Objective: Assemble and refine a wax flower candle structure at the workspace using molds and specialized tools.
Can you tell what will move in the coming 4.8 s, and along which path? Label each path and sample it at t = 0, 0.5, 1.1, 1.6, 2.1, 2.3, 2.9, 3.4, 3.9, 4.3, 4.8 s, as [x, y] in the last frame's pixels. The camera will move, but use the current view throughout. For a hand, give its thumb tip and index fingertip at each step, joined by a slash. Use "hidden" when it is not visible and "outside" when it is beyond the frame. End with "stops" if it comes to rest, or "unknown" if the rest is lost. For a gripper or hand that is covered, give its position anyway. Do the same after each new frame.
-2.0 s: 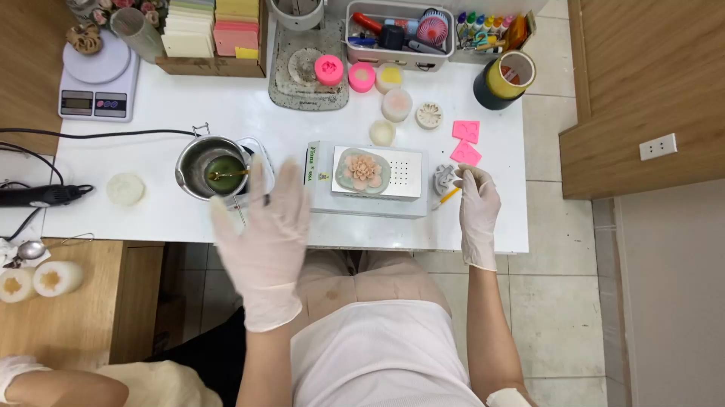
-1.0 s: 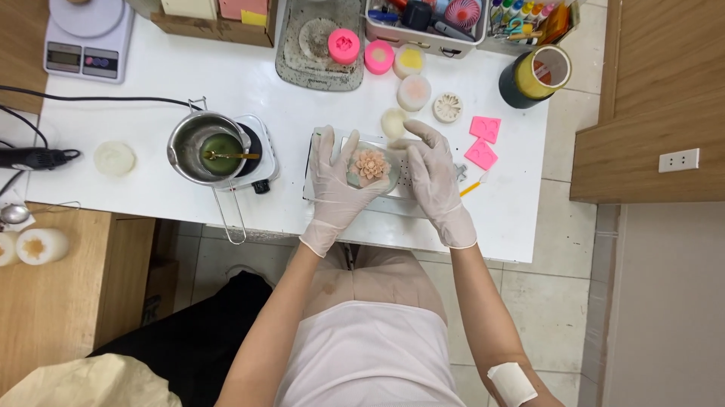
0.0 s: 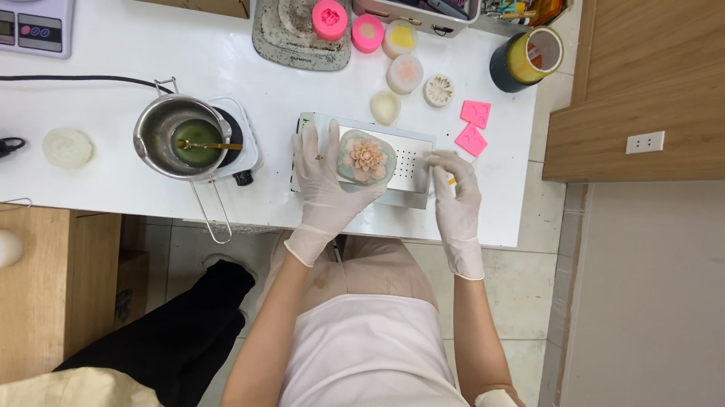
green wax candle with peach flower: [366, 159] [367, 164] [362, 161] [363, 161] [364, 161] [364, 161] [362, 161] [362, 162] [368, 162] [372, 162] [379, 172]
left hand: [383, 189]/[329, 125] [390, 176]/[366, 126] [380, 169]/[375, 133] [379, 168]/[375, 135] [380, 167]/[376, 137] [381, 169]/[375, 138] [385, 172]/[374, 140] [384, 172]/[376, 140] [387, 170]/[375, 141] [389, 171]/[378, 139] [382, 176]/[351, 131]
right hand: [435, 170]/[430, 164] [387, 155]/[380, 150] [376, 175]/[369, 155] [376, 176]/[371, 156] [375, 178]/[370, 158] [375, 179]/[371, 160] [386, 180]/[378, 157] [376, 180]/[374, 156] [405, 163]/[397, 142] [428, 161]/[414, 147] [461, 165]/[437, 150]

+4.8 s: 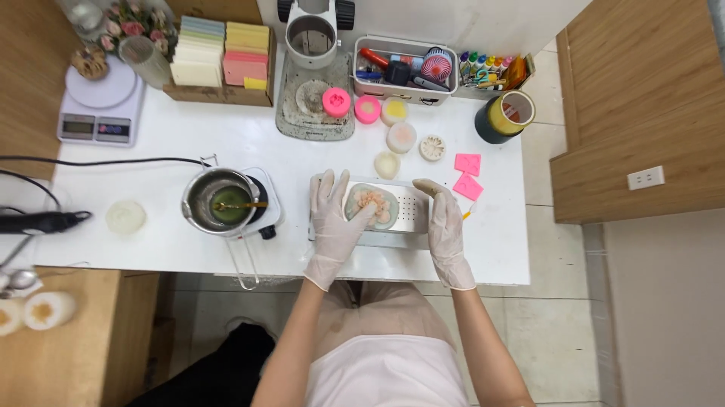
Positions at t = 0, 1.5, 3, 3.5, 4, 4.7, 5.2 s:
green wax candle with peach flower: [372, 207] [377, 195] [377, 195] [377, 195] [377, 189] [398, 224] [403, 229]
left hand: [376, 211]/[346, 176] [343, 237]/[328, 205] [382, 225]/[356, 174] [382, 219]/[353, 168] [346, 193]/[345, 179] [339, 233]/[340, 226] [359, 228]/[380, 227]
right hand: [440, 193]/[420, 183] [471, 214]/[458, 208] [476, 212]/[458, 209] [457, 214]/[445, 209] [412, 214]/[404, 208] [436, 224]/[418, 222] [436, 226]/[421, 221]

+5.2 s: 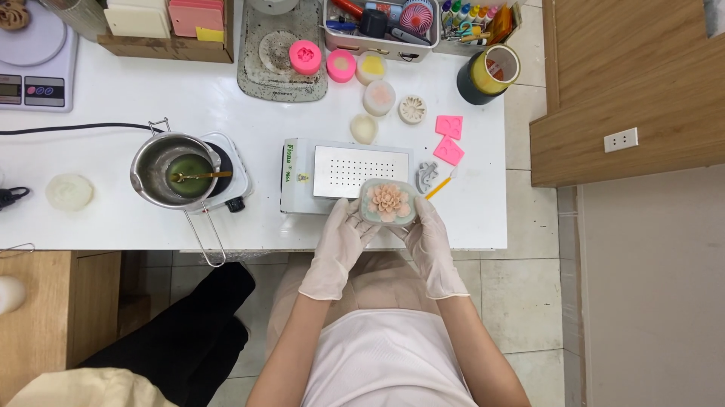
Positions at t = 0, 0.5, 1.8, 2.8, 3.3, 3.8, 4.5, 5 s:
green wax candle with peach flower: [387, 202] [405, 175] [392, 116] [394, 152] [399, 161] [400, 173] [395, 204] [391, 210]
left hand: [340, 202]/[363, 201] [364, 172]/[395, 162] [344, 127]/[379, 104] [347, 154]/[377, 132] [355, 154]/[383, 134] [356, 155]/[385, 138] [388, 226]/[394, 186] [386, 231]/[389, 204]
right hand: [422, 198]/[407, 193] [437, 144]/[425, 149] [426, 51]/[411, 66] [415, 98]/[398, 107] [425, 114]/[410, 116] [427, 138]/[414, 145] [423, 177]/[411, 178] [418, 192]/[406, 188]

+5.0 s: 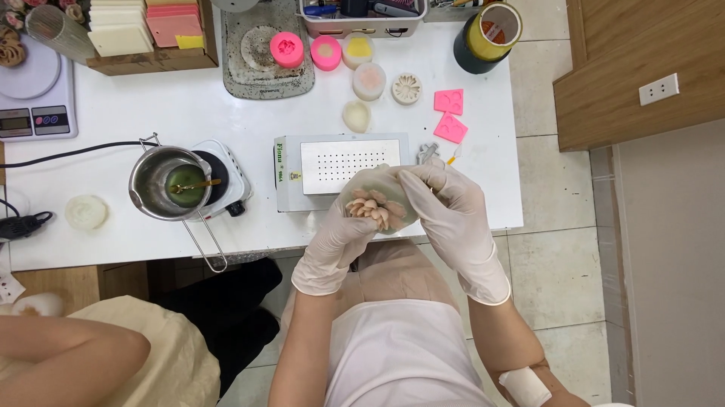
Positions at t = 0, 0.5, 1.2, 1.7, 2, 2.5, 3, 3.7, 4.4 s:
left hand: [378, 223]/[382, 193] [380, 215]/[382, 191] [380, 213]/[381, 188] [380, 213]/[381, 188] [377, 199]/[380, 168] [383, 203]/[384, 174] [378, 215]/[377, 184] stops
right hand: [405, 181]/[394, 176] [408, 179]/[397, 172] [407, 175]/[397, 173] [408, 172]/[396, 172] [412, 166]/[402, 166] [419, 167]/[412, 165] [441, 164]/[411, 173] [435, 170]/[415, 176] [431, 174]/[411, 179]

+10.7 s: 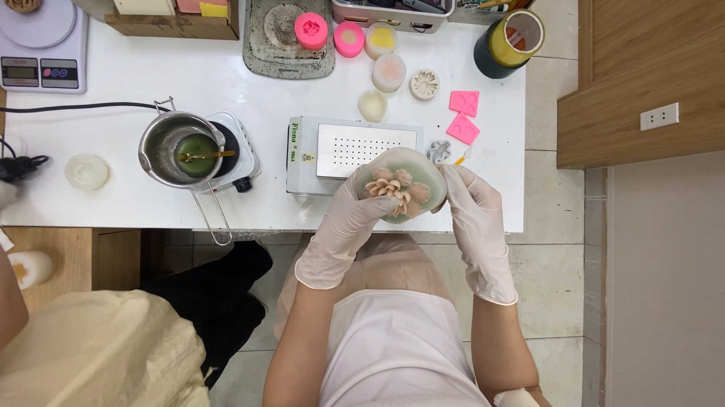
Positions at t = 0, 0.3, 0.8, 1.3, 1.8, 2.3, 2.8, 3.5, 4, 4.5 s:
green wax candle with peach flower: [400, 185] [400, 188] [404, 200] [405, 199] [399, 186] [386, 181] [348, 168] [326, 163] [320, 182] [292, 183]
left hand: [394, 201]/[392, 165] [395, 204]/[393, 168] [408, 218]/[401, 180] [407, 217]/[402, 181] [397, 193]/[394, 166] [384, 187]/[384, 161] [343, 174]/[344, 149] [305, 164]/[319, 143] [289, 189]/[301, 166] [236, 194]/[269, 172]
right hand: [446, 172]/[430, 173] [448, 174]/[434, 169] [447, 172]/[425, 173] [447, 174]/[429, 173] [452, 165]/[427, 171] [450, 166]/[422, 178] [433, 155]/[402, 170] [403, 155]/[385, 165] [365, 178]/[353, 171] [340, 164]/[312, 177]

